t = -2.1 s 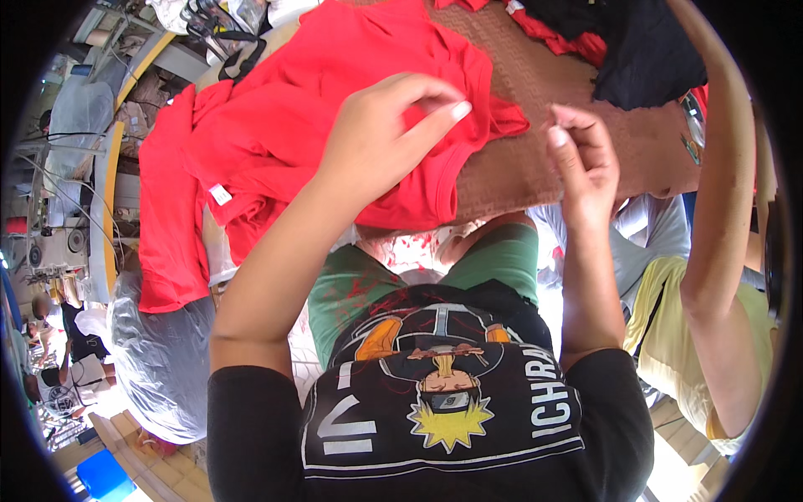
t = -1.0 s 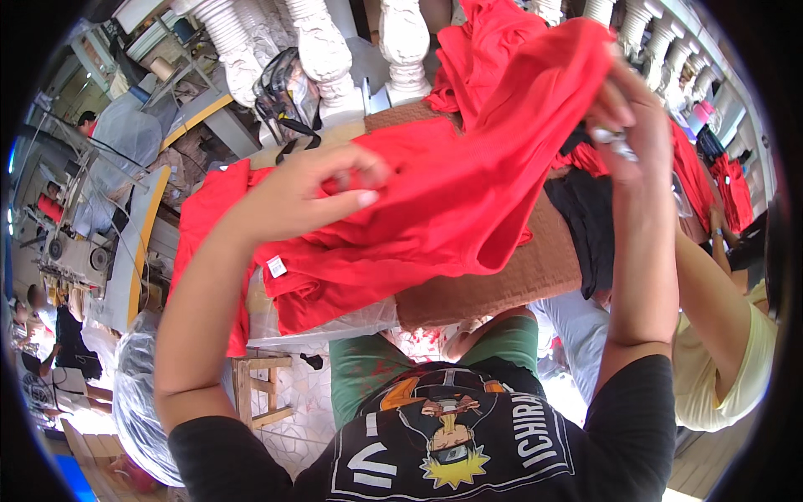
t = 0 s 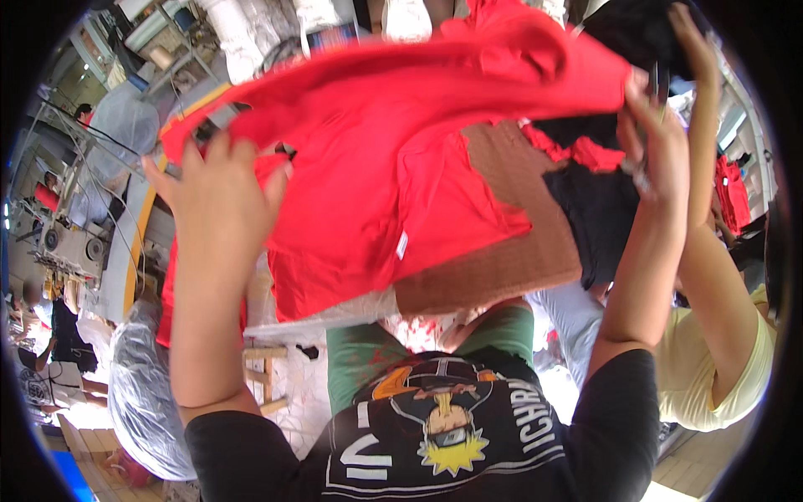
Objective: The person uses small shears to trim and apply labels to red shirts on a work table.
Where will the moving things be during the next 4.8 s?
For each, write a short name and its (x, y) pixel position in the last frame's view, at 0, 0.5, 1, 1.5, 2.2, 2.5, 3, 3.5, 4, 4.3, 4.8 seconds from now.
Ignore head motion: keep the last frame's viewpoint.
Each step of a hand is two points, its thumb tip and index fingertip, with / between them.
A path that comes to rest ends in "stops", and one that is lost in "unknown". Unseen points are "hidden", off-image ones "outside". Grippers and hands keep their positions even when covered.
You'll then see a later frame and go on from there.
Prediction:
red sleeveless shirt: (420, 85) (418, 197) (407, 211) (396, 218) (421, 212) (424, 221) (420, 226) (423, 219) stops
small yellow-handled thread shears: (655, 85) (527, 241) (531, 243) (541, 204) (530, 212) (485, 254) (483, 265) (478, 269) (482, 261) (467, 272) (476, 259)
left hand: (278, 177)/(246, 154) (411, 263)/(406, 240) (346, 242)/(334, 234) (346, 260)/(345, 259) (398, 277)/(396, 277) (445, 276)/(454, 260) (437, 278)/(437, 274) (438, 260)/(442, 258) (440, 266)/(445, 259) (437, 264)/(440, 261) (453, 274)/(453, 264)
right hand: (626, 84)/(614, 84) (508, 249)/(506, 233) (523, 251)/(522, 231) (501, 206)/(507, 196) (528, 208)/(524, 192) (477, 254)/(470, 241) (465, 264)/(461, 256) (453, 277)/(452, 260) (458, 267)/(457, 258) (449, 276)/(451, 265) (458, 263)/(460, 259)

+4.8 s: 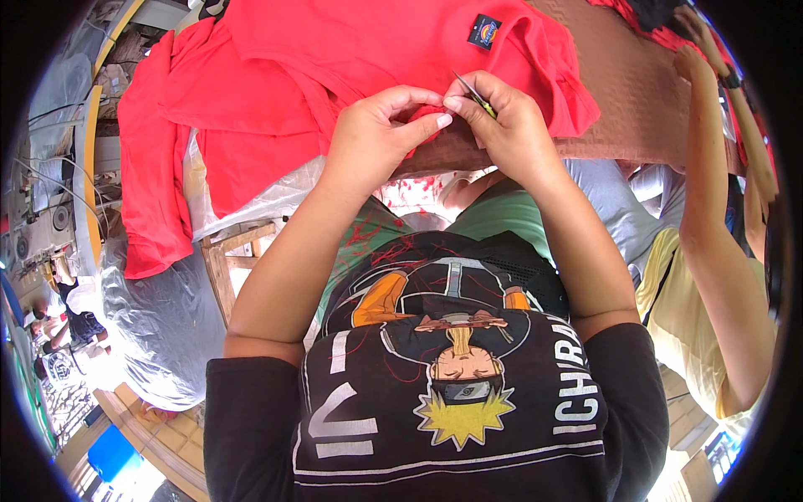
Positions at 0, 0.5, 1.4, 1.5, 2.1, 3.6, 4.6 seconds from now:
small yellow-handled thread shears: (478, 99) (494, 106) (493, 134) (493, 133) (493, 106) (485, 143) (480, 139)
left hand: (442, 120)/(442, 106) (436, 123)/(431, 118) (441, 118)/(438, 113) (441, 117)/(437, 113) (440, 112)/(442, 114) (434, 140)/(435, 147) (446, 164)/(441, 150)
right hand: (450, 103)/(453, 99) (474, 119)/(484, 95) (478, 147)/(479, 129) (478, 147)/(480, 128) (457, 119)/(454, 117) (470, 153)/(455, 130) (460, 149)/(464, 141)

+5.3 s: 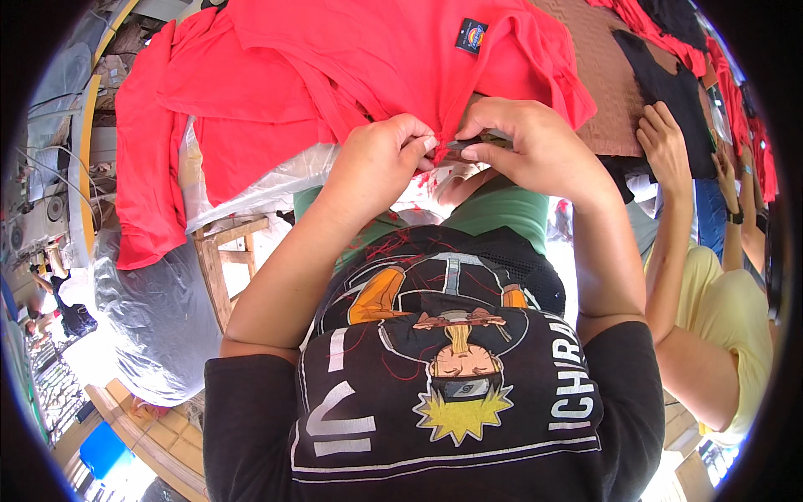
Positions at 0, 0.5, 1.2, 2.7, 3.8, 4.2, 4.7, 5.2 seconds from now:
red sleeveless shirt: (391, 50) (391, 50) (395, 45) (395, 45) (394, 30) (395, 30) (393, 31) (392, 37)
small yellow-handled thread shears: (477, 142) (472, 142) (508, 125) (484, 113) (495, 107) (493, 118) (485, 127) (479, 150)
left hand: (428, 143)/(427, 142) (427, 141)/(427, 142) (412, 203)/(402, 174) (413, 151)/(409, 148) (437, 131)/(439, 107) (438, 113)/(432, 108) (434, 117)/(432, 113) (409, 160)/(414, 145)
right hand: (475, 154)/(474, 135) (469, 153)/(469, 138) (510, 138)/(508, 115) (478, 126)/(473, 98) (466, 115)/(462, 113) (461, 125)/(462, 114) (468, 135)/(481, 119) (469, 168)/(463, 138)

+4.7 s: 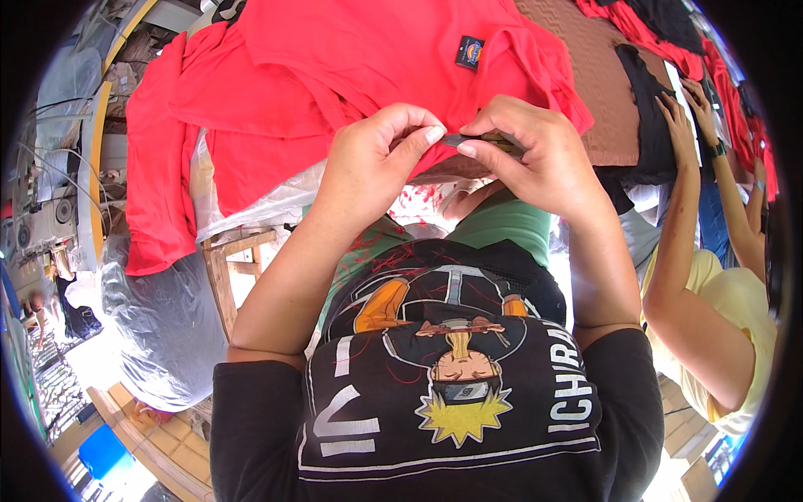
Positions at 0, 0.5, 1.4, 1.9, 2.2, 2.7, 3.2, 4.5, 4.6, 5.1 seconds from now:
small yellow-handled thread shears: (483, 142) (479, 164) (476, 153) (465, 160) (484, 143) (464, 168) (463, 168) (468, 161) (469, 162) (469, 168)
left hand: (435, 133)/(434, 130) (413, 174)/(417, 160) (419, 144)/(417, 146) (417, 142)/(417, 144) (388, 183)/(374, 201) (411, 167)/(420, 159) (412, 158)/(414, 157) (425, 152)/(423, 153) stops
right hand: (467, 151)/(479, 135) (470, 182)/(464, 152) (462, 166)/(461, 152) (462, 178)/(454, 151) (476, 164)/(470, 134) (458, 182)/(453, 158) (471, 166)/(463, 148) (458, 177)/(468, 162) stops

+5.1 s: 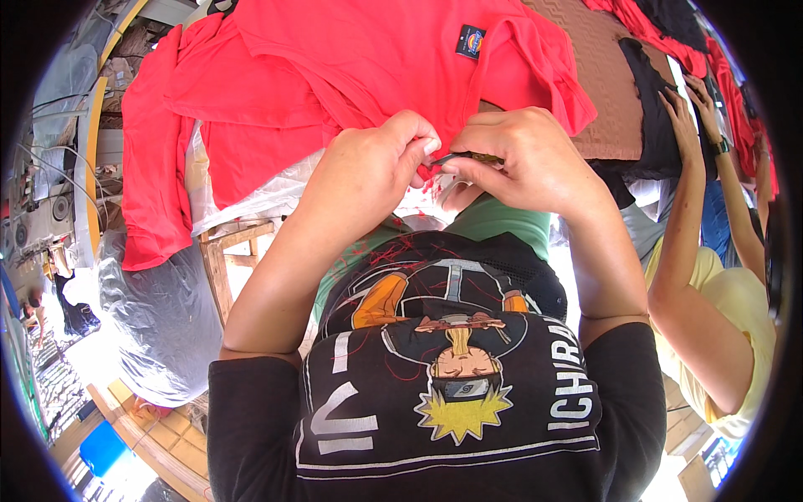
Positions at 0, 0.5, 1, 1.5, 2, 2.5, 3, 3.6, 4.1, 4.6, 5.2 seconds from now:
red sleeveless shirt: (397, 53) (395, 46) (384, 37) (384, 37) (384, 37) (384, 37) (384, 37) (384, 37) (382, 24) (382, 27) (371, 10)
small yellow-handled thread shears: (469, 159) (496, 127) (503, 115) (518, 105) (518, 105) (505, 123) (495, 109) (551, 117) (608, 131) (548, 82) (480, 77)
left hand: (425, 144)/(424, 138) (398, 114)/(411, 115) (382, 156)/(381, 180) (336, 218)/(324, 204) (350, 193)/(366, 169) (361, 159)/(358, 148) (357, 186)/(356, 168) (355, 77)/(349, 81) (395, 91)/(390, 79) (366, 200)/(373, 132) (392, 81)/(378, 34)
right hand: (458, 171)/(468, 155) (473, 144)/(480, 119) (482, 129)/(495, 111) (492, 118)/(506, 91) (495, 119)/(506, 92) (477, 140)/(495, 113) (482, 118)/(458, 95) outside (527, 140)/(525, 124) (524, 95)/(512, 79) (451, 84)/(456, 73)

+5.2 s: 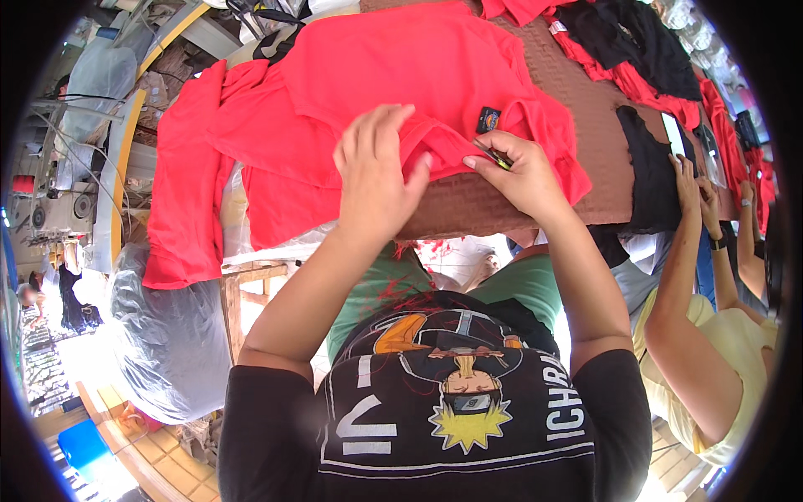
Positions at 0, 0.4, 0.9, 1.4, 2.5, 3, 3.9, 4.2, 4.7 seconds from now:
red sleeveless shirt: (408, 88) (423, 94) (426, 105) (420, 106) (420, 103) (420, 102) (430, 96) (413, 112) (410, 113)
small yellow-handled thread shears: (494, 156) (549, 135) (523, 183) (530, 185) (519, 204) (539, 212) (660, 129) (580, 125) (482, 134)
left hand: (423, 159)/(416, 117) (442, 160)/(453, 157) (462, 182)/(470, 176) (450, 174)/(462, 170) (457, 183)/(469, 179) (458, 175)/(470, 185) (381, 114)/(390, 83) (536, 301)/(559, 290) (383, 105)/(386, 86)
right hand: (470, 162)/(475, 151) (512, 134)/(518, 146) (491, 183)/(494, 165) (506, 205)/(513, 167) (503, 204)/(495, 181) (496, 205)/(495, 193) (628, 103)/(624, 76) (683, 109)/(677, 82) (477, 136)/(475, 115)

